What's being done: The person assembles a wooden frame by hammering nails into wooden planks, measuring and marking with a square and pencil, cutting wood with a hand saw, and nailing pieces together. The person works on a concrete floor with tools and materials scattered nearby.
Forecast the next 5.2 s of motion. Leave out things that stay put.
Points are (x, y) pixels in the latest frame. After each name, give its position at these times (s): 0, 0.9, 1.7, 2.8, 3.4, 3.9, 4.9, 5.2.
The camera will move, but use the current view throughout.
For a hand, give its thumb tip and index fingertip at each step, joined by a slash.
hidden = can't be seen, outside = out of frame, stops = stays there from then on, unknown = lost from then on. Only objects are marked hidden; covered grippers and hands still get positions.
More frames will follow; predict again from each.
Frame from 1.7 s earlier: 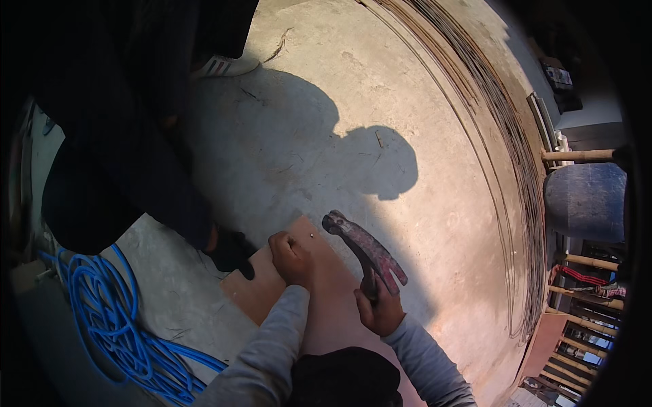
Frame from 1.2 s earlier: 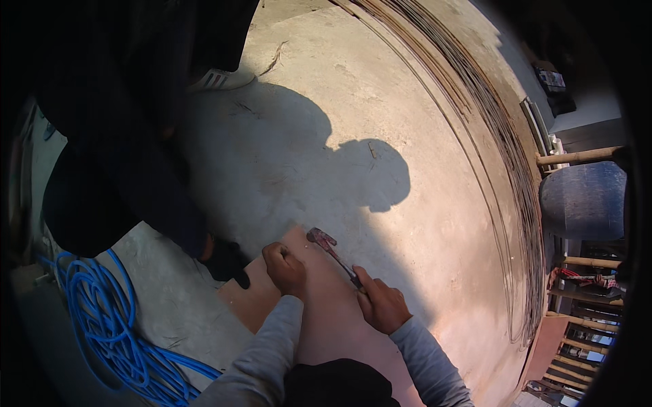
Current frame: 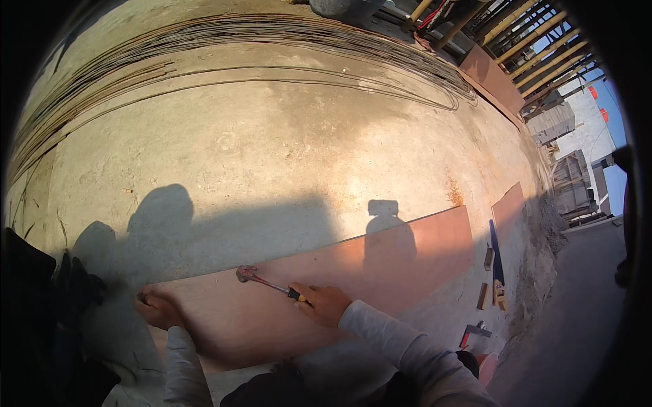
claw hammer with red, yellow and black handle: (277, 288) (428, 348) (421, 353) (441, 338) (441, 338) (441, 338) (417, 348) (422, 348)
long plywood panel with two wooden rails: (321, 290) (341, 241) (355, 244) (371, 245) (371, 258) (354, 226) (308, 239) (306, 233)
left hand: (145, 298)/(140, 291) (286, 261)/(266, 246) (282, 285)/(274, 263) (302, 329)/(304, 312) (302, 370)/(301, 345) (303, 329)/(316, 318) (292, 341)/(293, 318) (285, 335)/(287, 311)
right hand: (304, 307)/(299, 287) (419, 354)/(419, 358) (424, 348)/(429, 342) (401, 305)/(408, 263) (406, 329)/(417, 309) (402, 281)/(406, 277) (403, 373)/(412, 365) (407, 369)/(409, 366)

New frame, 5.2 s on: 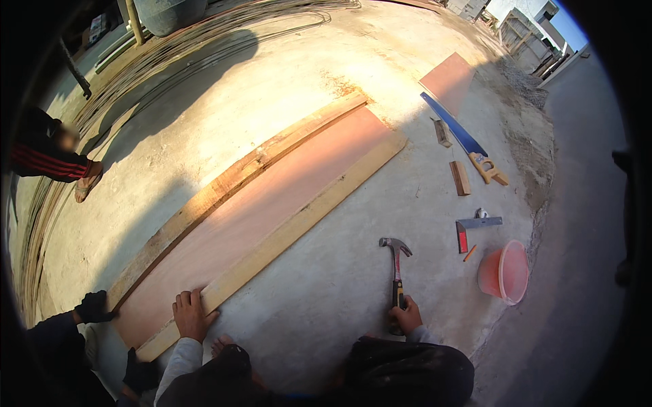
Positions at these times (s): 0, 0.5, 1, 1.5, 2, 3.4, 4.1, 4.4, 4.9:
claw hammer with red, yellow and black handle: (396, 276) (357, 253) (333, 252) (343, 243) (342, 241) (395, 260) (370, 256) (368, 252) (390, 229)
long plywood panel with two wooden rails: (253, 214) (280, 199) stops
left hand: (215, 316)/(197, 291) (222, 313)/(199, 292) (226, 310)/(204, 290) (223, 330)/(190, 312) unknown
right hand: (389, 309)/(394, 304) (358, 290)/(362, 286) (337, 285)/(340, 275) (360, 270)/(357, 260) (361, 261)/(364, 258) (391, 281)/(396, 286) (377, 283)/(381, 273) (375, 281)/(377, 268) (388, 260)/(393, 247)

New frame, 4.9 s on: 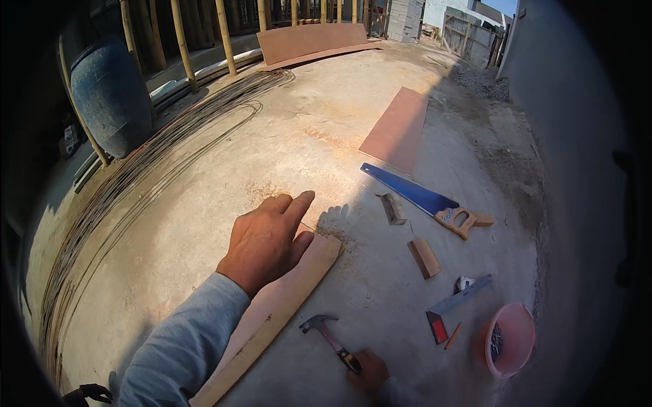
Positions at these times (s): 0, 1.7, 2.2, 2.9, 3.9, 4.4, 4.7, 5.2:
claw hammer with red, yellow and black handle: (339, 349) (330, 340) (330, 340) (330, 340) (330, 340) (330, 340) (338, 337) (339, 344)
small reddish wooden block: (423, 257) (235, 136) (362, 235) (379, 297) stops
left hand: (305, 238)/(307, 194) (295, 350)/(270, 324) (302, 342)/(277, 319) (303, 336)/(278, 314) (305, 333)/(279, 312) (305, 334)/(277, 311) (272, 324)/(260, 311) (177, 368)/(157, 354)
right hand: (348, 375)/(353, 360) (248, 164)/(263, 133) (367, 251)/(381, 235) (402, 283)/(402, 267) (292, 204)/(289, 213) (266, 271)/(263, 257) (349, 331)/(365, 318) (355, 355)/(359, 349)

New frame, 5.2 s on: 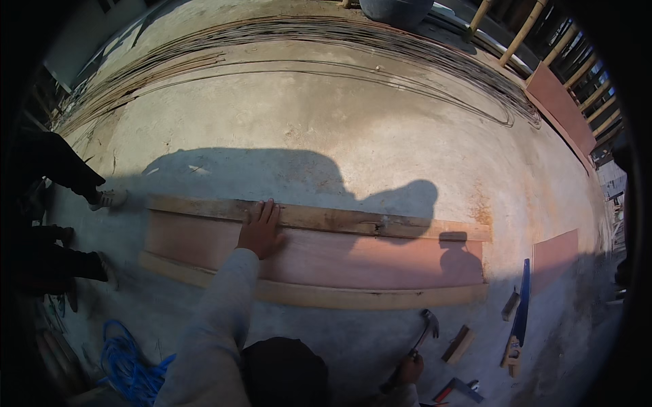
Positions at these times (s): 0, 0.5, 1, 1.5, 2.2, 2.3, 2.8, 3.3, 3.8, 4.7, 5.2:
claw hammer with red, yellow and black handle: (417, 346) (374, 325) (297, 238) (311, 233) (300, 212) (307, 224) (288, 234) (297, 241) (400, 293) (380, 300) (379, 281)
left hand: (285, 236)/(277, 205) (264, 226)/(247, 194) stops
right hand: (405, 356)/(409, 355) (356, 339)/(365, 330) (294, 254)/(312, 236) (299, 253)/(319, 234) (294, 250)/(314, 224) (300, 250)/(318, 227) (297, 257)/(306, 229) (308, 271)/(315, 241) (386, 307)/(393, 300) (362, 313)/(363, 313) (338, 320)/(349, 312)

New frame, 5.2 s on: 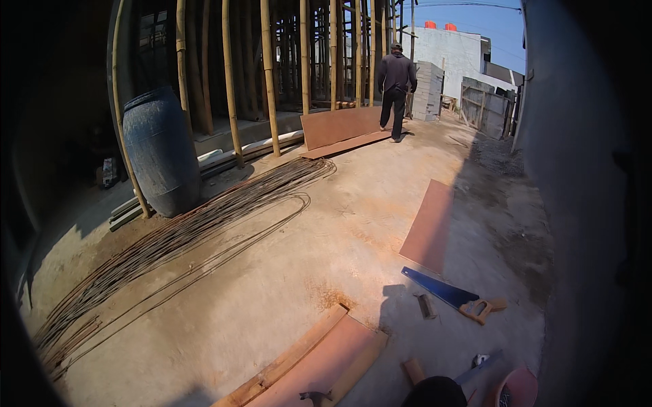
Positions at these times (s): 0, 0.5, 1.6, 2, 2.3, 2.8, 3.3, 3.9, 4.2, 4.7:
claw hammer with red, yellow and black handle: (317, 401) hidden hidden hidden hidden hidden hidden hidden outside outside
right hand: outside outside outside/(305, 403) outside/(305, 404) outside/(302, 403) outside/(302, 402) outside/(302, 401) outside/(304, 400) outside/(321, 402) outside

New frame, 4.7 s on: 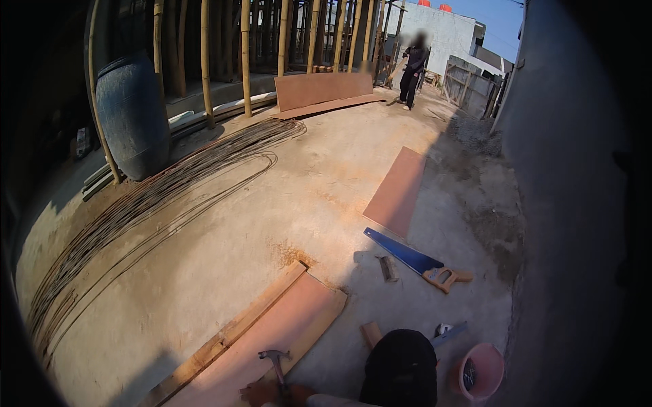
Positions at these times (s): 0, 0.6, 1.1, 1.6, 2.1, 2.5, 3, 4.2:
claw hammer with red, yellow and black handle: (280, 379) (302, 334) (423, 295) hidden hidden hidden hidden hidden
left hand: (272, 381)/(252, 388) (273, 377)/(251, 387) (278, 377)/(251, 381) (275, 381)/(249, 386) (276, 382)/(251, 382) (276, 383)/(254, 382) (282, 381)/(249, 382) (259, 394)/(242, 391)
right hand: (280, 396)/(284, 394) (295, 344)/(295, 349) (419, 315)/(419, 314) (408, 383)/(410, 383) (411, 391)/(418, 389) (405, 377)/(412, 374) (401, 362)/(407, 359) (380, 350)/(385, 336)

